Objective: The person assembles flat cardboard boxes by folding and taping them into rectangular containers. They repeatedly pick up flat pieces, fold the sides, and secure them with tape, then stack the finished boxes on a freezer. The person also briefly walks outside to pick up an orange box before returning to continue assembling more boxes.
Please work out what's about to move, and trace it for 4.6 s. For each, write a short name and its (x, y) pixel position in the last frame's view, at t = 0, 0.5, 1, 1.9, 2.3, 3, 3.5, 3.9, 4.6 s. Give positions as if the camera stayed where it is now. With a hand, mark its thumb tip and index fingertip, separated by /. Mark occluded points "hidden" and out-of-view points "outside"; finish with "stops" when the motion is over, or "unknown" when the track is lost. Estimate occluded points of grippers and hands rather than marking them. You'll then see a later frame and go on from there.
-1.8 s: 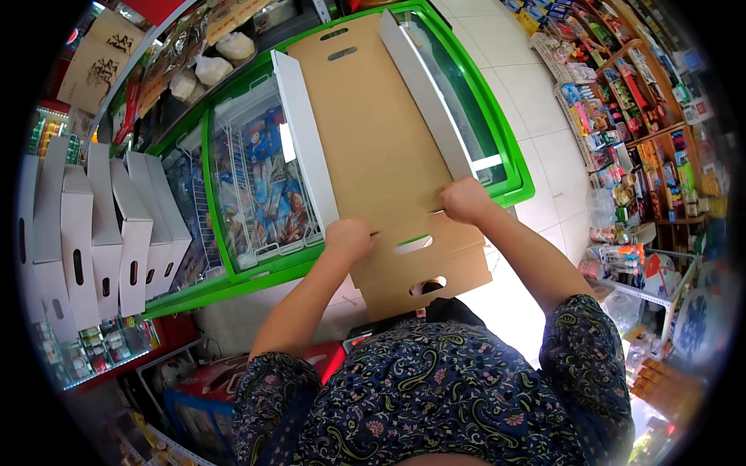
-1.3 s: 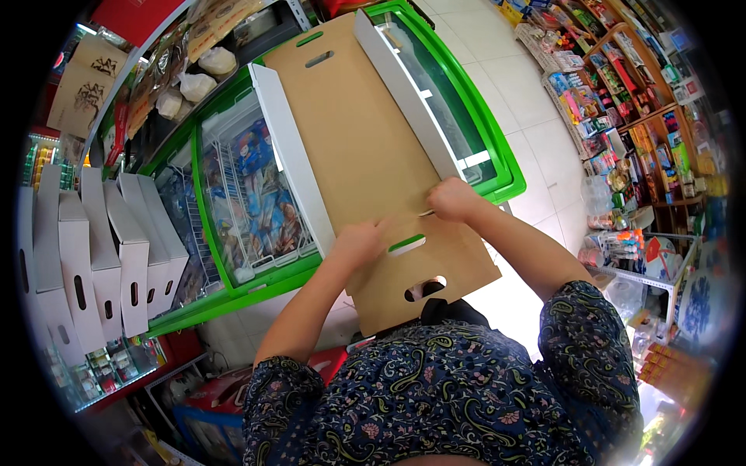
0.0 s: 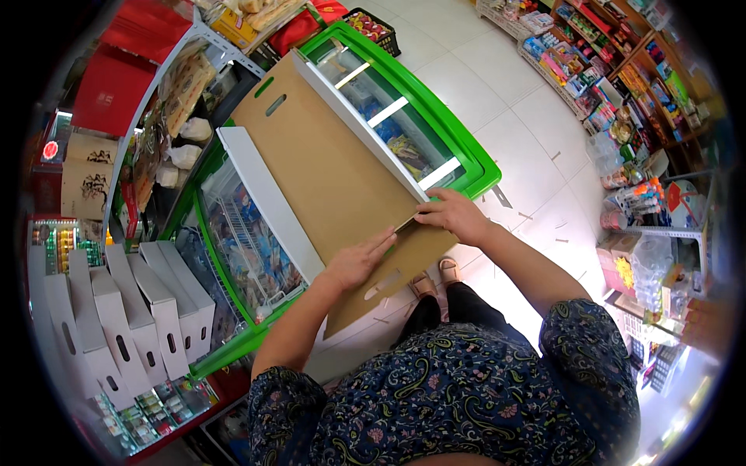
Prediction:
white and brown cardboard box: (328, 178) (321, 174) (318, 169) (314, 159) (316, 155) (329, 158) (326, 162) (328, 168) (327, 173)
left hand: (378, 261)/(393, 237) (380, 250)/(387, 236) (379, 252)/(385, 246) (351, 252)/(361, 256) (372, 225)/(384, 232) (384, 232)/(395, 247) (338, 268)/(330, 244) (349, 274)/(352, 270) (342, 283)/(324, 271)
right hand: (440, 226)/(419, 217) (423, 224)/(428, 210) (422, 215)/(432, 202) (418, 209)/(439, 195) (415, 209)/(438, 197) (413, 242)/(394, 209) (419, 229)/(413, 224) (423, 226)/(424, 228) (413, 243)/(413, 230)

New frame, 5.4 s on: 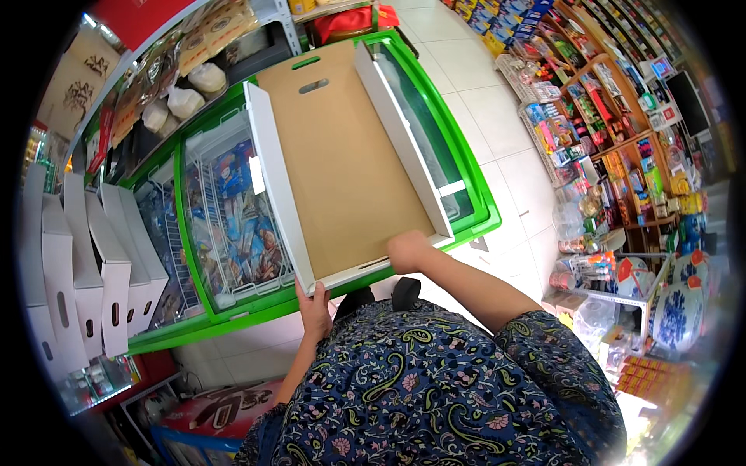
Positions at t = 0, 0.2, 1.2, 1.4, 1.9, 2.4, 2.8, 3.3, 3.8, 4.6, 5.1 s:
white and brown cardboard box: (347, 172) (353, 175) (343, 170) (357, 145) (429, 186) (411, 187) (434, 207) (412, 144) (366, 173) (354, 174) (354, 172)
left hand: (319, 283)/(300, 272) (318, 284)/(298, 273) (350, 274)/(350, 263) (340, 268)/(343, 251) (289, 261)/(293, 236) (278, 258)/(284, 235) (270, 220)/(283, 198) (369, 270)/(385, 228) (357, 275)/(353, 272) (353, 271)/(340, 265) (363, 261)/(352, 258)
right hand: (402, 262)/(402, 259) (409, 258)/(409, 258) (438, 234)/(446, 232) (428, 258)/(435, 252) (571, 70)/(582, 18) (638, 163)/(640, 157) (555, 156)/(555, 119) (519, 125)/(523, 115) (454, 168)/(462, 166) (444, 225)/(446, 225) (434, 227)/(435, 225)

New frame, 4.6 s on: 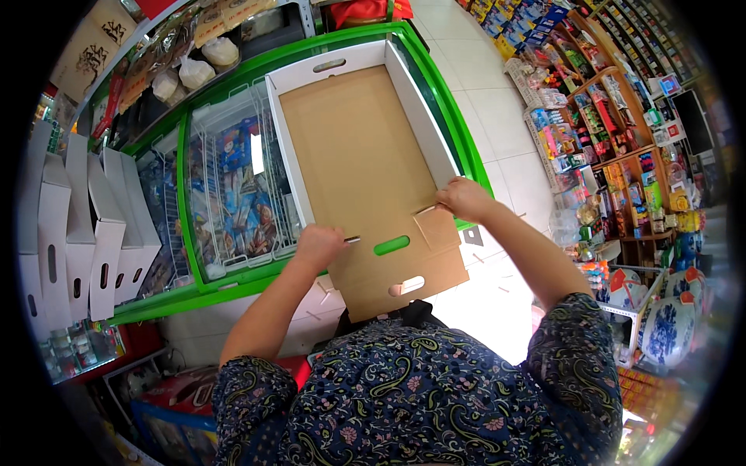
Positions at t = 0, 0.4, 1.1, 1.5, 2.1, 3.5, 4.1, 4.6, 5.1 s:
white and brown cardboard box: (358, 151) (357, 150) (359, 148) (365, 147) (367, 151) (355, 143) (350, 144) (350, 141) (350, 129)
thin cardboard scrap strip: (422, 230) (422, 230) (422, 230) (416, 232) (467, 252) hidden hidden hidden hidden
left hand: (347, 248)/(335, 241) (358, 238)/(348, 236) (395, 241)/(415, 213) (392, 237)/(412, 217) (394, 237)/(415, 218) (398, 216)/(402, 208) (333, 269)/(326, 255) (333, 254)/(326, 246) (332, 248)/(300, 224)
right hand: (442, 210)/(444, 210) (431, 211)/(433, 209) (420, 210)/(421, 210) (421, 243)/(425, 240) (459, 259)/(458, 261) (454, 216)/(460, 205) (450, 216)/(452, 204) (444, 211)/(460, 195) (440, 207)/(459, 190)

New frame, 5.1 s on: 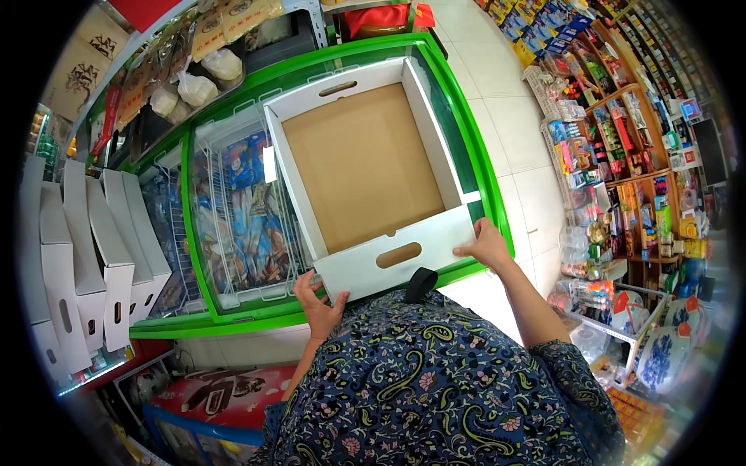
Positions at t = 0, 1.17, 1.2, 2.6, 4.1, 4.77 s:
white and brown cardboard box: (365, 167) (366, 173) (366, 174) (365, 175) (359, 198) (258, 276)
left hand: (347, 293)/(314, 270) (355, 287)/(380, 259) (355, 288)/(380, 260) (369, 282)/(371, 277) (374, 293)/(379, 269) (301, 353)/(289, 333)
right hand: (456, 252)/(477, 233) (452, 234)/(472, 207) (450, 247)/(463, 216) (452, 250)/(432, 250) (458, 223)/(453, 208) (353, 247)/(339, 232)

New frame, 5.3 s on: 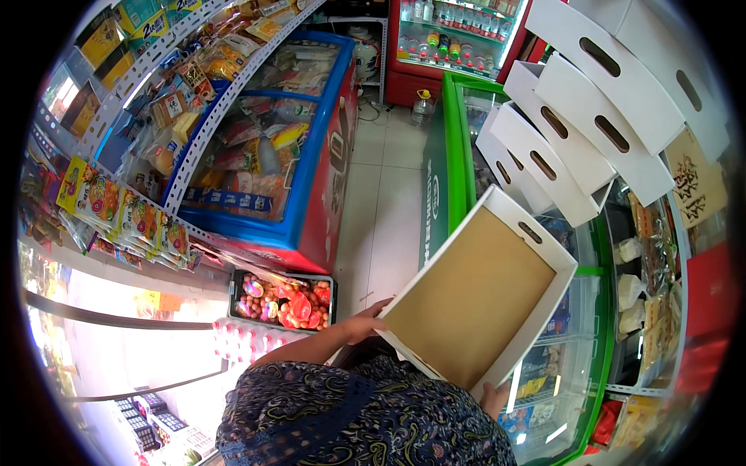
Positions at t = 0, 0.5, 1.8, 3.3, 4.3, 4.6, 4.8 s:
white and brown cardboard box: (471, 297) (433, 262) hidden hidden hidden hidden hidden
left hand: (386, 329)/(393, 302) (334, 317)/(342, 307) unknown
right hand: (488, 386)/(497, 374) (449, 353)/(469, 331) (477, 370)/(487, 357) outside outside unknown

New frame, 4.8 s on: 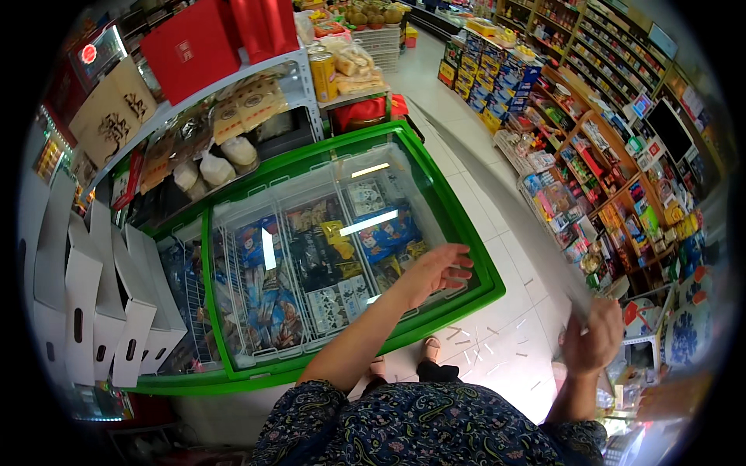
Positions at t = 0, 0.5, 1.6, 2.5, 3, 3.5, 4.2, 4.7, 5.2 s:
white and brown cardboard box: (525, 227) (403, 267) (365, 270) (353, 261) (358, 267) (375, 265) (383, 276) (375, 271) (371, 265)
left hand: (453, 252)/(466, 252) (292, 339)/(314, 326) (272, 369)/(269, 359) (330, 353)/(307, 331) (311, 351)/(295, 323) (334, 321)/(332, 318) (323, 367)/(342, 349) (339, 375)/(335, 365) (363, 337)/(351, 335)
right hand: (582, 306)/(582, 303) (397, 392)/(386, 384) (481, 263)/(498, 251) (437, 287)/(439, 268) (448, 282)/(468, 267) (459, 275)/(459, 266) (479, 329)/(461, 327) (465, 328)/(463, 318) (439, 322)/(445, 314)

